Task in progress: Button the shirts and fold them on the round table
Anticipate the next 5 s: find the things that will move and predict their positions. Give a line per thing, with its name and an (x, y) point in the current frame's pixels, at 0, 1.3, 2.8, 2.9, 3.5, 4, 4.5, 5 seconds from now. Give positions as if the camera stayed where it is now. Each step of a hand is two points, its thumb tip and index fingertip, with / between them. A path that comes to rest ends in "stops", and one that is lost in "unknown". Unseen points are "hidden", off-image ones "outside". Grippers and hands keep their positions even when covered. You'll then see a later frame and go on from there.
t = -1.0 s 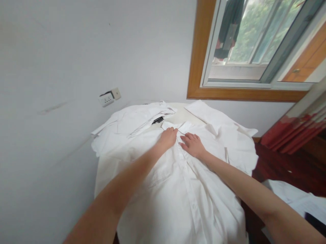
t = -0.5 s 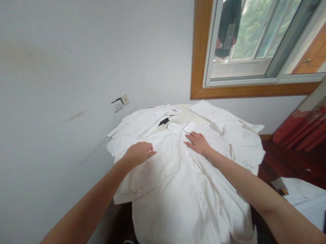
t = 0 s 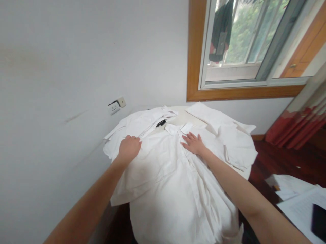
off-white button-up shirt: (178, 178) (178, 172) (179, 169) (179, 169) (180, 172) (179, 174) stops
left hand: (141, 143)/(139, 145) (138, 132)/(133, 133) (181, 138)/(181, 133) (181, 138)/(181, 133) (182, 139)/(181, 134) (192, 154)/(190, 146) (187, 162)/(188, 150) (190, 158)/(189, 152)
right hand: (181, 143)/(183, 136) (181, 143)/(182, 136) (203, 135)/(205, 128) (204, 135)/(206, 129) (201, 163)/(196, 152) (207, 162)/(200, 153) (214, 170)/(207, 152) (206, 152)/(202, 147)

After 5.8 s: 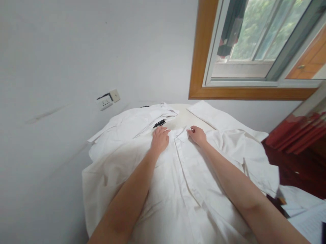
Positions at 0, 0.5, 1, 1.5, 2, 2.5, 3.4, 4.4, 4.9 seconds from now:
left hand: (167, 136)/(171, 131) (170, 136)/(172, 134) (172, 136)/(176, 133) (173, 138)/(177, 136) (175, 138)/(177, 137) stops
right hand: (188, 129)/(190, 130) (187, 133)/(187, 125) (183, 136)/(184, 135) (182, 140)/(178, 136) (183, 139)/(181, 137) (180, 136)/(181, 137) (181, 137)/(178, 131) (182, 136)/(180, 131) (180, 136)/(181, 139)

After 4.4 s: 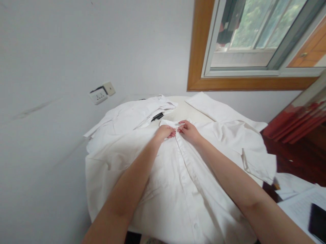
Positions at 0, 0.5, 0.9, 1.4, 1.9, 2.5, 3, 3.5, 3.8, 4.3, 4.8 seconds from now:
right hand: (180, 128)/(178, 124) (178, 128)/(179, 132) (179, 130)/(178, 134) (178, 130)/(177, 133) (177, 131)/(176, 132) (177, 132)/(176, 133) (178, 133)/(177, 134) (177, 134)/(177, 132) (177, 134)/(177, 132) (186, 125)/(182, 123) (191, 123)/(193, 124)

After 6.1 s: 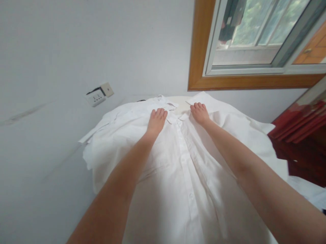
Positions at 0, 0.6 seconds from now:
left hand: (164, 117)/(168, 113) (177, 136)/(180, 136)
right hand: (192, 110)/(191, 108) (193, 138)/(189, 139)

